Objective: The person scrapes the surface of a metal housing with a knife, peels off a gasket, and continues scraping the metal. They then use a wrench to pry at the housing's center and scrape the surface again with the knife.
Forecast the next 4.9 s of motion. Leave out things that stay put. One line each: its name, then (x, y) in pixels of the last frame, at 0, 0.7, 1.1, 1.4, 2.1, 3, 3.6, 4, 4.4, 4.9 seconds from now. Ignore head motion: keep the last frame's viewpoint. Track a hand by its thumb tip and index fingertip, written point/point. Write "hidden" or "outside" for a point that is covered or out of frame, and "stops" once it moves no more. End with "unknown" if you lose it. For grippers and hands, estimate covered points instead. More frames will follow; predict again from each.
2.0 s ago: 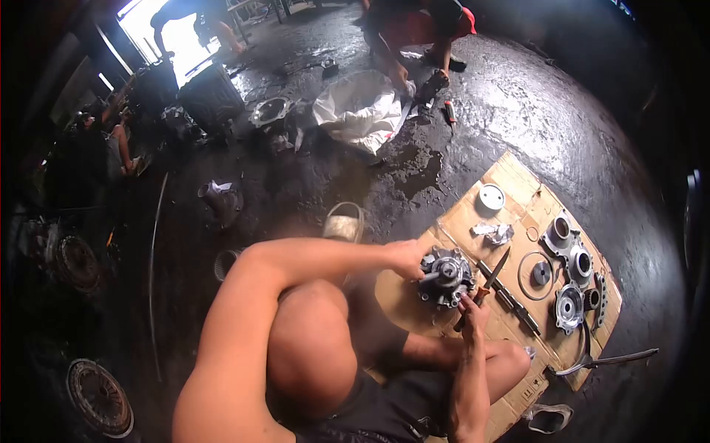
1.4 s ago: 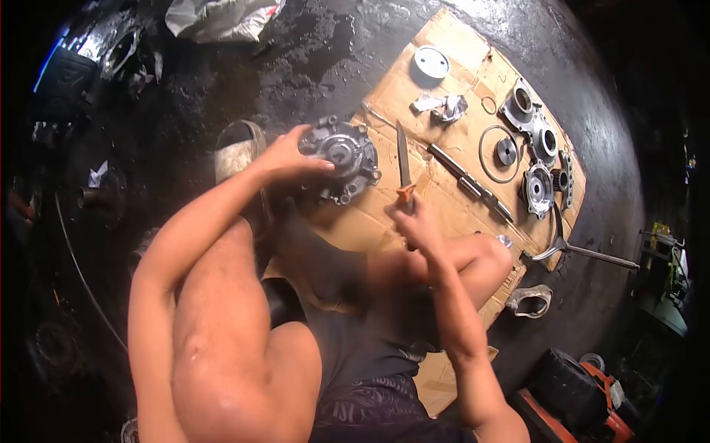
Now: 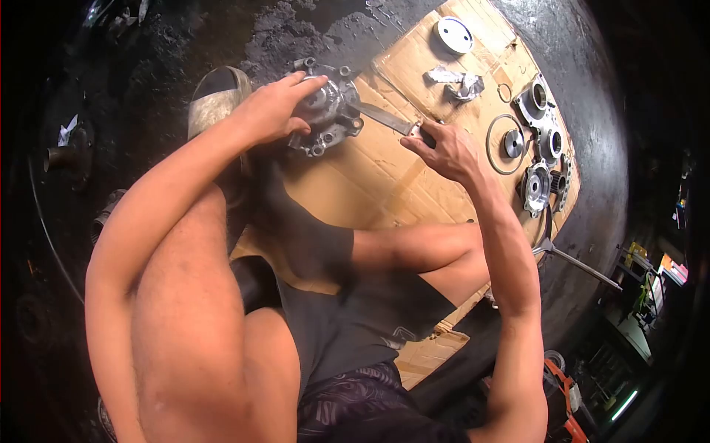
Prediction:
gray metal housing: (323, 107) (321, 110) (311, 119) (309, 119) (309, 117) (310, 117) (309, 106) (305, 107) stops
knife with dark handle: (409, 130) (402, 128) (395, 133) (390, 131) (389, 136) (383, 137) (371, 120) (373, 149) stops
left hand: (303, 127)/(326, 74) (308, 127)/(334, 75) (284, 134)/(325, 88) (284, 134)/(324, 87) (284, 132)/(324, 84) (286, 127)/(325, 82) (291, 120)/(319, 67) (292, 124)/(297, 64) (300, 126)/(292, 63) (305, 122)/(292, 65)
right hand: (404, 139)/(423, 139) (399, 136)/(423, 140) (391, 143)/(413, 150) (383, 141)/(409, 148) (384, 143)/(410, 150) (376, 144)/(399, 151) (363, 124)/(384, 136) (366, 153)/(387, 164) (356, 164)/(382, 170) (360, 164)/(387, 167)

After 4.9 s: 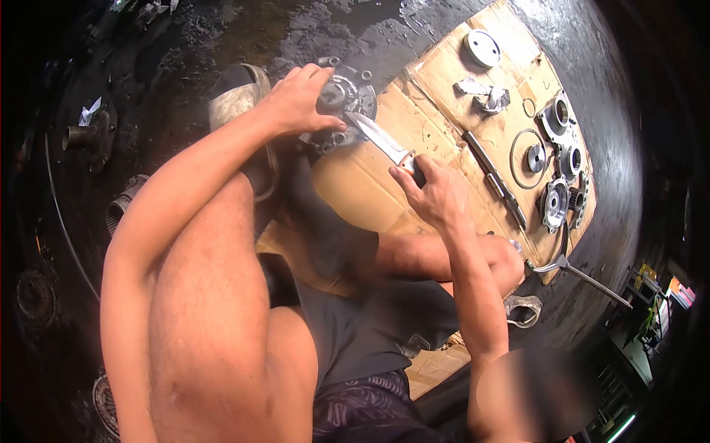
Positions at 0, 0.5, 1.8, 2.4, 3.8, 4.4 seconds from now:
knife with dark handle: (402, 157) (392, 162) (365, 175) (350, 173) stops
right hand: (392, 168)/(417, 173) (385, 172)/(408, 178) (366, 175)/(367, 185) (357, 176)/(343, 198) (370, 167)/(340, 170) (368, 163)/(343, 156)

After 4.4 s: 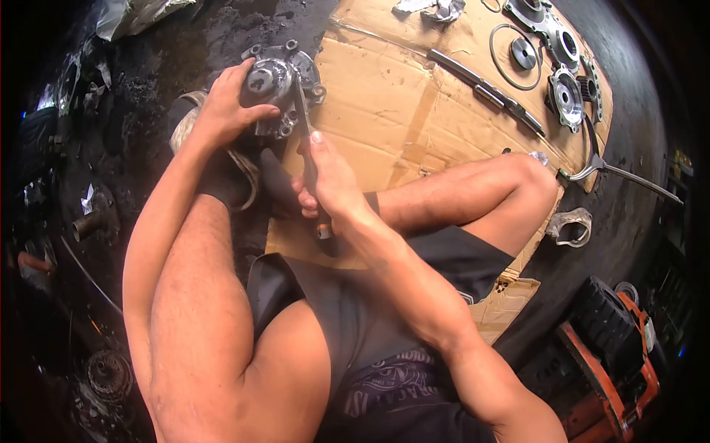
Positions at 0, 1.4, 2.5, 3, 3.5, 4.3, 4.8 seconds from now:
knife with dark handle: (308, 144) (319, 119) (316, 112) (315, 117) (319, 113) (313, 113) (313, 112)
right hand: (316, 129)/(298, 131) (322, 104)/(306, 112) (314, 114)/(314, 114) (314, 123)/(314, 128) (315, 121)/(320, 127) (310, 116)/(312, 123) (312, 115)/(313, 122)

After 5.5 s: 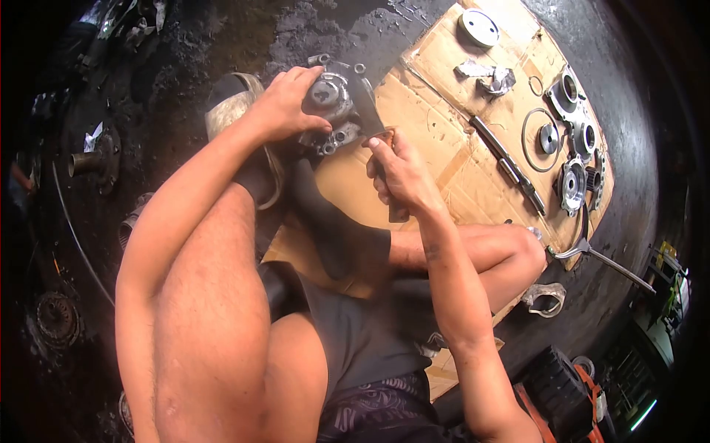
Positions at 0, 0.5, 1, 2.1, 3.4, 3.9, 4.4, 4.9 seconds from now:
knife with dark handle: (375, 133) (371, 135) (395, 125) (380, 136) (385, 143) (387, 139) (383, 129) (387, 136)
right hand: (369, 139)/(368, 146) (371, 141)/(373, 148) (386, 130)/(383, 137) (378, 136)/(373, 150) (392, 155)/(390, 134) (397, 154)/(396, 134) (390, 143)/(388, 123) (393, 148)/(391, 128)

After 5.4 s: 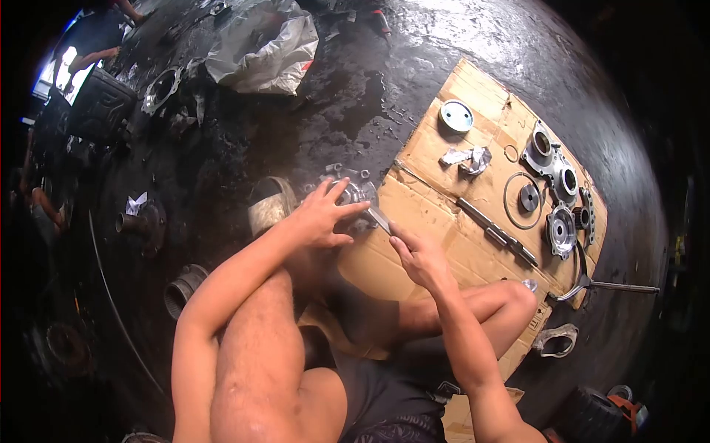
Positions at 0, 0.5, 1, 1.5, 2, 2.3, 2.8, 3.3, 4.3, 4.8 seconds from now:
right hand: (393, 235)/(391, 220) (394, 228)/(391, 215) (396, 223)/(391, 213) (400, 223)/(394, 215) (400, 227)/(389, 220) (399, 224)/(392, 214) (397, 226)/(393, 211) (399, 223)/(395, 209) (384, 230)/(383, 207) (384, 234)/(384, 209)

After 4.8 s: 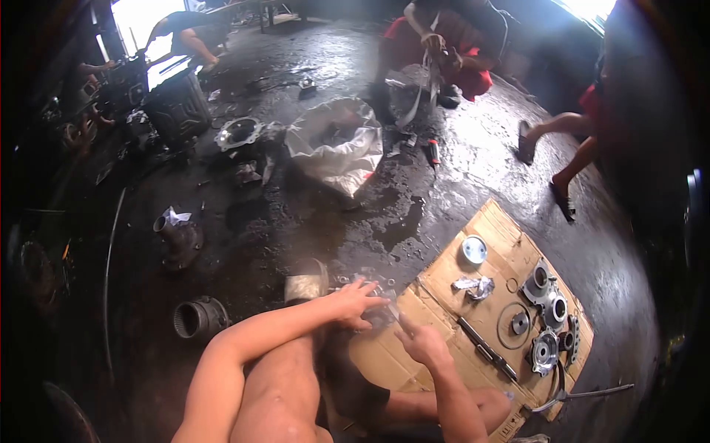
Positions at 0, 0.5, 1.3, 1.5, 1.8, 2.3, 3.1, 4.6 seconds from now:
left hand: (367, 327)/(388, 301) (365, 326)/(388, 301) (366, 326)/(387, 298) (366, 322)/(385, 289) (367, 307)/(373, 277) (363, 304)/(369, 277) (362, 304)/(367, 277) (361, 303)/(362, 276)
right hand: (396, 331)/(401, 313) (393, 334)/(401, 316) (395, 335)/(402, 315) (394, 332)/(400, 313) (398, 332)/(404, 314) (396, 326)/(401, 307) (398, 325)/(401, 307) (403, 309)/(396, 308)

